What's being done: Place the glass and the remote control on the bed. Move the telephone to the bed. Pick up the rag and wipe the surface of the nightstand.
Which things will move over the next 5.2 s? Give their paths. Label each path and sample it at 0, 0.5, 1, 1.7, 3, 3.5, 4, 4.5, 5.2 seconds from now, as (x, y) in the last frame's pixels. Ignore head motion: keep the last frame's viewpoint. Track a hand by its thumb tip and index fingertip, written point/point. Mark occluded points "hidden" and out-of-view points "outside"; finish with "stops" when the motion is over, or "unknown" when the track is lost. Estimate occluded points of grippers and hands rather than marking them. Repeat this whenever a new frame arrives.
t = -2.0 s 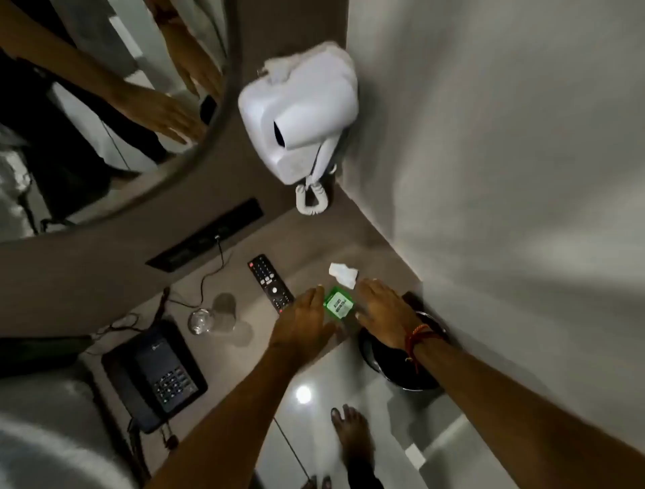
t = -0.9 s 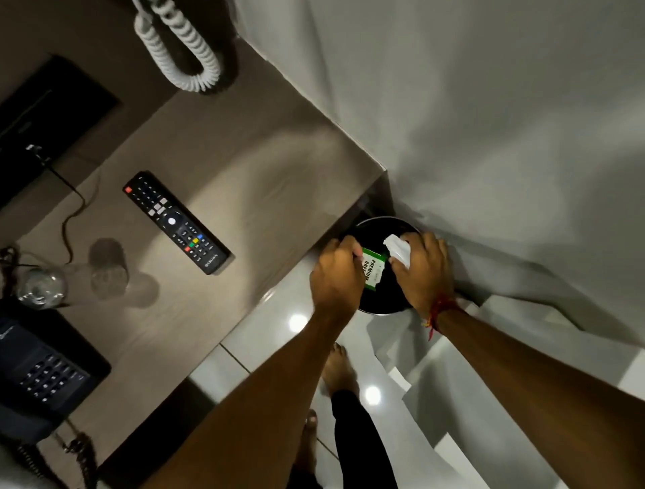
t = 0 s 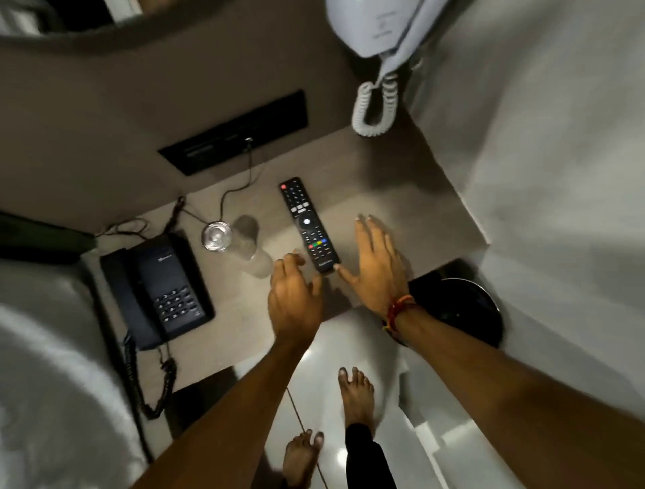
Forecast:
clear drinking glass: (227, 240) (227, 236) (54, 300) outside outside outside outside hidden hidden
black remote control: (308, 224) (306, 220) (176, 258) outside outside stops
black corded telephone: (158, 289) (158, 289) (158, 289) (158, 289) (166, 287) outside outside outside outside
left hand: (319, 274)/(303, 260) (253, 241)/(214, 233) (62, 304)/(28, 297) outside (144, 312)/(134, 318) outside outside (45, 299)/(1, 246) outside
right hand: (335, 265)/(361, 216) (294, 234)/(314, 213) (152, 280)/(176, 251) outside (155, 308)/(153, 298) outside outside (170, 313)/(179, 251) outside

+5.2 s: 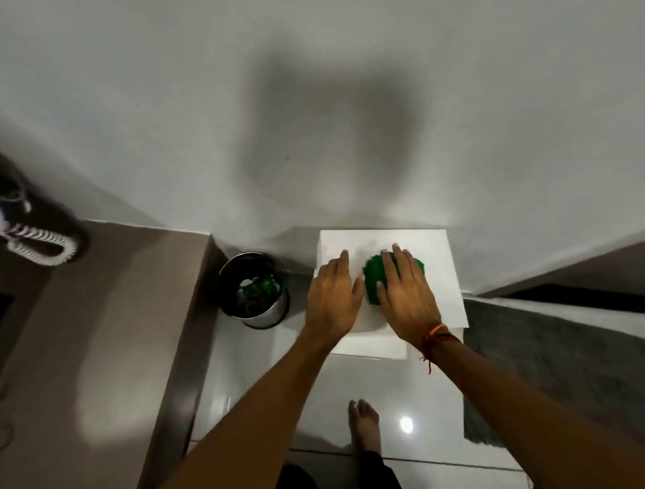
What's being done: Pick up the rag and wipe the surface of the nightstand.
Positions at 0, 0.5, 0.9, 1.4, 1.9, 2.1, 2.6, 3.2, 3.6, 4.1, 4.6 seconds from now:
green folded rag: (388, 275) (384, 276) (249, 277) (44, 469) outside outside outside (22, 445) (62, 389) (101, 352) (115, 323)
left hand: (359, 275)/(342, 254) (380, 266)/(376, 266) (229, 277)/(233, 273) (35, 487)/(26, 486) outside outside outside (83, 478)/outside (102, 437)/(69, 447) (109, 416)/(74, 433) (105, 417)/(71, 434)
right hand: (382, 284)/(389, 256) (399, 280)/(402, 255) (261, 268)/(276, 249) (53, 458)/(58, 429) outside/(37, 488) outside outside (33, 454)/outside (69, 395)/(41, 385) (106, 359)/(81, 352) (115, 330)/(100, 317)

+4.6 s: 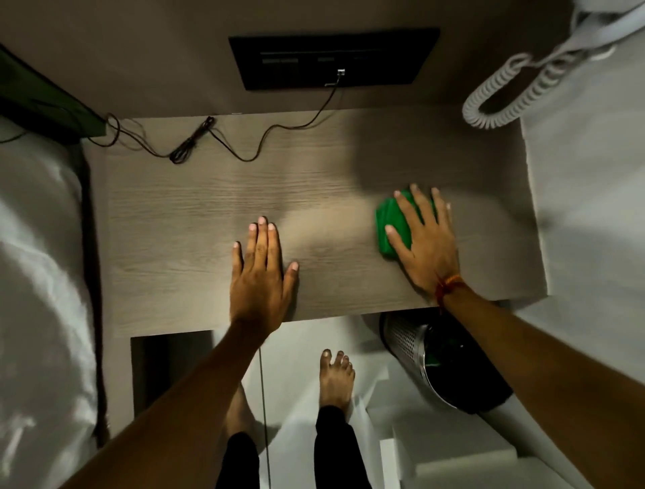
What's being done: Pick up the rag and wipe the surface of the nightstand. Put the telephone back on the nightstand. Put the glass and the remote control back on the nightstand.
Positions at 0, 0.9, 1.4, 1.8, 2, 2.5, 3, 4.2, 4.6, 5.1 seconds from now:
clear drinking glass: hidden outside outside outside outside hidden hidden outside outside (280, 163)
black remote control: outside outside outside outside outside outside outside outside (104, 173) (361, 187)
black corded telephone: outside outside outside outside (110, 216) (174, 208) (168, 203) stops
green folded rag: (400, 223) (262, 292) stops
left hand: (290, 260)/(266, 227) outside outside outside (9, 219)/(32, 210) (139, 210)/(130, 204) (15, 194)/outside outside outside (306, 179)/(270, 139)
right hand: (391, 228)/(401, 197) (13, 245)/(46, 186) outside outside (53, 225)/(113, 171) (165, 230)/(201, 189) (36, 185)/(73, 125) outside (67, 190)/(113, 152) (342, 190)/(372, 178)

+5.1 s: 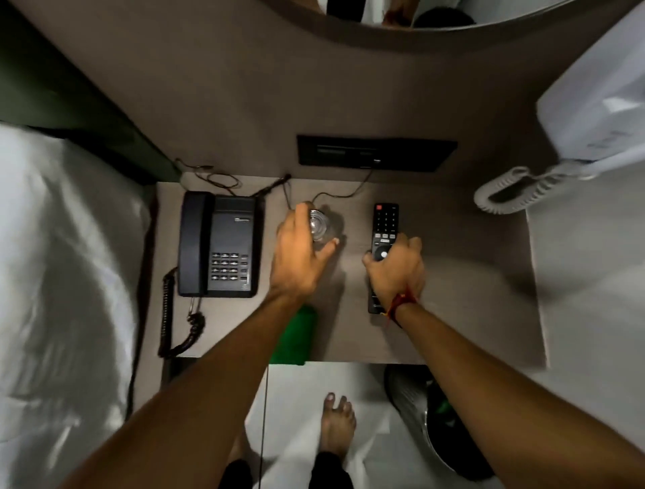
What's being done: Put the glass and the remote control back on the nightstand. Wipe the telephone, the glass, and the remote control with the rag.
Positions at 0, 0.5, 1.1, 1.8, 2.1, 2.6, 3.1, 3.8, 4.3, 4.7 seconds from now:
green folded rag: (293, 338) (293, 338) (280, 332) (184, 189) (186, 233) (243, 195) (229, 281) (186, 292) (250, 299) (411, 266)
left hand: (338, 243)/(314, 209) (344, 243)/(319, 205) (227, 290)/(186, 255) (196, 328)/(178, 288) (200, 326)/(183, 287) (200, 326)/(185, 284) (193, 328)/(185, 285) (150, 342)/(126, 293) (219, 285)/(212, 248) (351, 249)/(321, 222)
right hand: (366, 253)/(392, 245) (373, 245)/(396, 241) (269, 335)/(289, 293) (195, 203)/(192, 171) (209, 252)/(177, 222) (236, 209)/(251, 184) (236, 308)/(215, 275) (192, 314)/(177, 289) (253, 318)/(232, 297) (413, 265)/(420, 250)

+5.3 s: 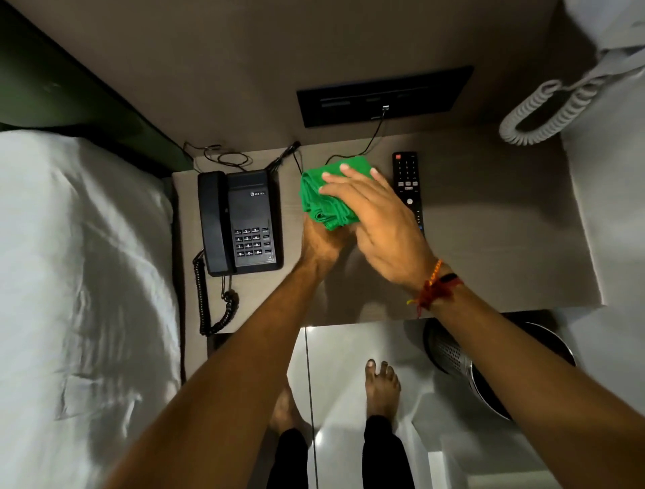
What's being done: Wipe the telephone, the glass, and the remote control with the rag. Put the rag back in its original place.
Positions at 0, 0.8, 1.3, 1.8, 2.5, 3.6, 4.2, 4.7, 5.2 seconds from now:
black remote control: (408, 194) (408, 194) (408, 194) (406, 199) (408, 188) (390, 211) (416, 211) (414, 221) (414, 221)
green folded rag: (335, 192) (385, 217) (461, 209) (431, 207) (429, 232) (515, 203) (581, 275) outside outside
left hand: (332, 208)/(349, 202) (347, 208)/(343, 196) (339, 217)/(319, 197) (397, 194)/(422, 210) (399, 192)/(441, 216) (392, 204)/(392, 219) (472, 224)/(459, 255) outside outside
right hand: (361, 223)/(326, 190) (388, 240)/(390, 204) (464, 207)/(466, 197) (433, 216)/(434, 197) (463, 263)/(423, 231) (522, 208)/(526, 192) (568, 298)/(597, 265) outside outside

